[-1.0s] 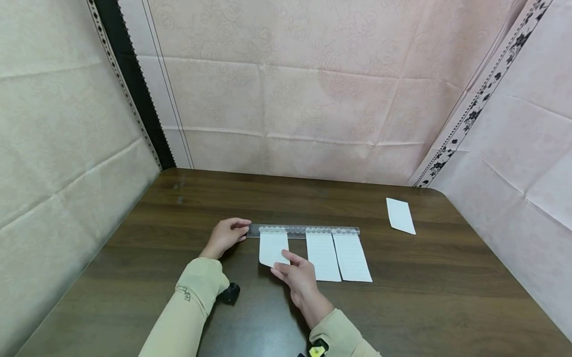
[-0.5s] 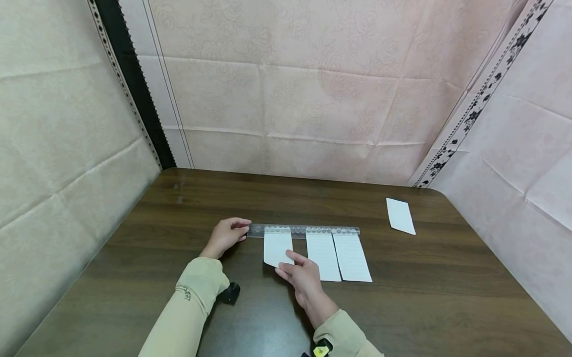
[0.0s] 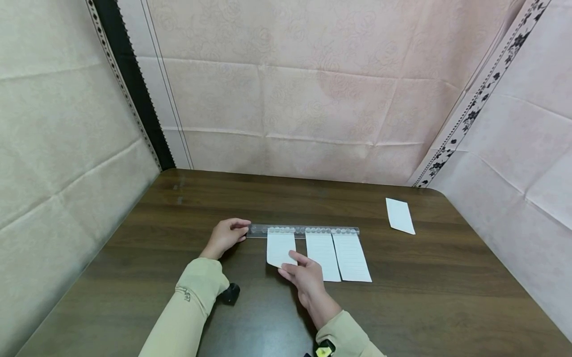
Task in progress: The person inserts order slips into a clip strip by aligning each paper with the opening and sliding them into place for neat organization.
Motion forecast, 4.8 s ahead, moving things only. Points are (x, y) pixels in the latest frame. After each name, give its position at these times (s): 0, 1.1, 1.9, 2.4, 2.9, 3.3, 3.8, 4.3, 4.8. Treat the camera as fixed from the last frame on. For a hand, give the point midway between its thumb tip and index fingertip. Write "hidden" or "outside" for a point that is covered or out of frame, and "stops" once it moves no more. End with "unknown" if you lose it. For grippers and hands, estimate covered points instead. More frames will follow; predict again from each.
white lined order slip: (282, 248) (289, 247) (292, 248) (292, 252) stops
right hand: (285, 260) (293, 260) (295, 259) (305, 257) (322, 254) (339, 251) (360, 244) (373, 243) (383, 244)

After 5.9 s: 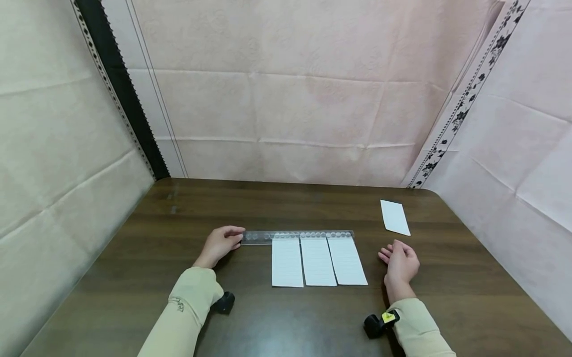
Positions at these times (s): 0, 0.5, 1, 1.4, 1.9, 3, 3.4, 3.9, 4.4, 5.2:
right hand: (392, 241) (397, 239) (402, 234) (399, 229) (396, 224) (395, 229) (402, 230) (404, 234) (404, 235) (399, 238)

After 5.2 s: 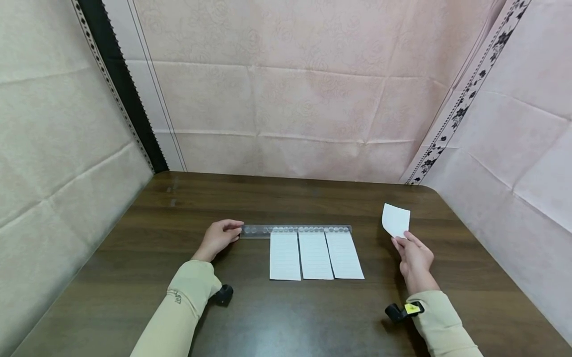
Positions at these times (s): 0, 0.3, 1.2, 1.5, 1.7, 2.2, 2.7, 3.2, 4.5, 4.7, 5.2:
white lined order slip: (396, 220) (393, 220) (377, 220) (369, 218) (365, 218) (355, 217) (348, 215) (339, 216) (319, 216) (316, 217) (311, 218)
right hand: (396, 234) (394, 233) (380, 233) (373, 232) (369, 231) (359, 230) (352, 228) (344, 229) (324, 230) (322, 231) (318, 232)

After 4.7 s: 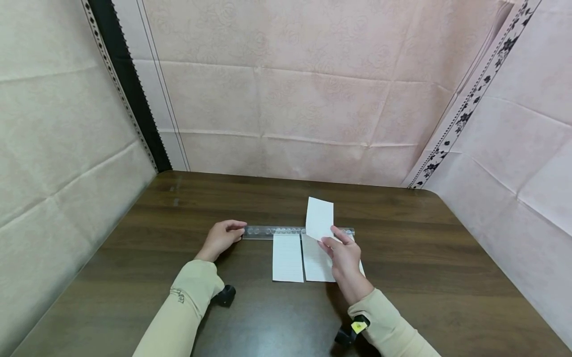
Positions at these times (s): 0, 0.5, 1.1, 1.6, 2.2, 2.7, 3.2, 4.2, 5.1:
white lined order slip: (319, 219) (315, 220) (309, 221) (303, 226) (298, 229) (292, 232) (286, 235) (273, 240) (263, 250)
right hand: (325, 233) (321, 234) (315, 236) (310, 240) (304, 243) (298, 246) (293, 248) (281, 254) (271, 263)

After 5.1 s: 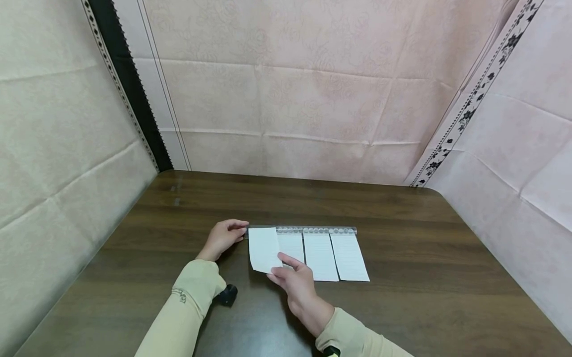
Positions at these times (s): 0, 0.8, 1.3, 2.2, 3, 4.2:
white lined order slip: (265, 250) (252, 257) (252, 252) (259, 249) stops
right hand: (273, 263) (262, 269) (259, 265) (265, 263) stops

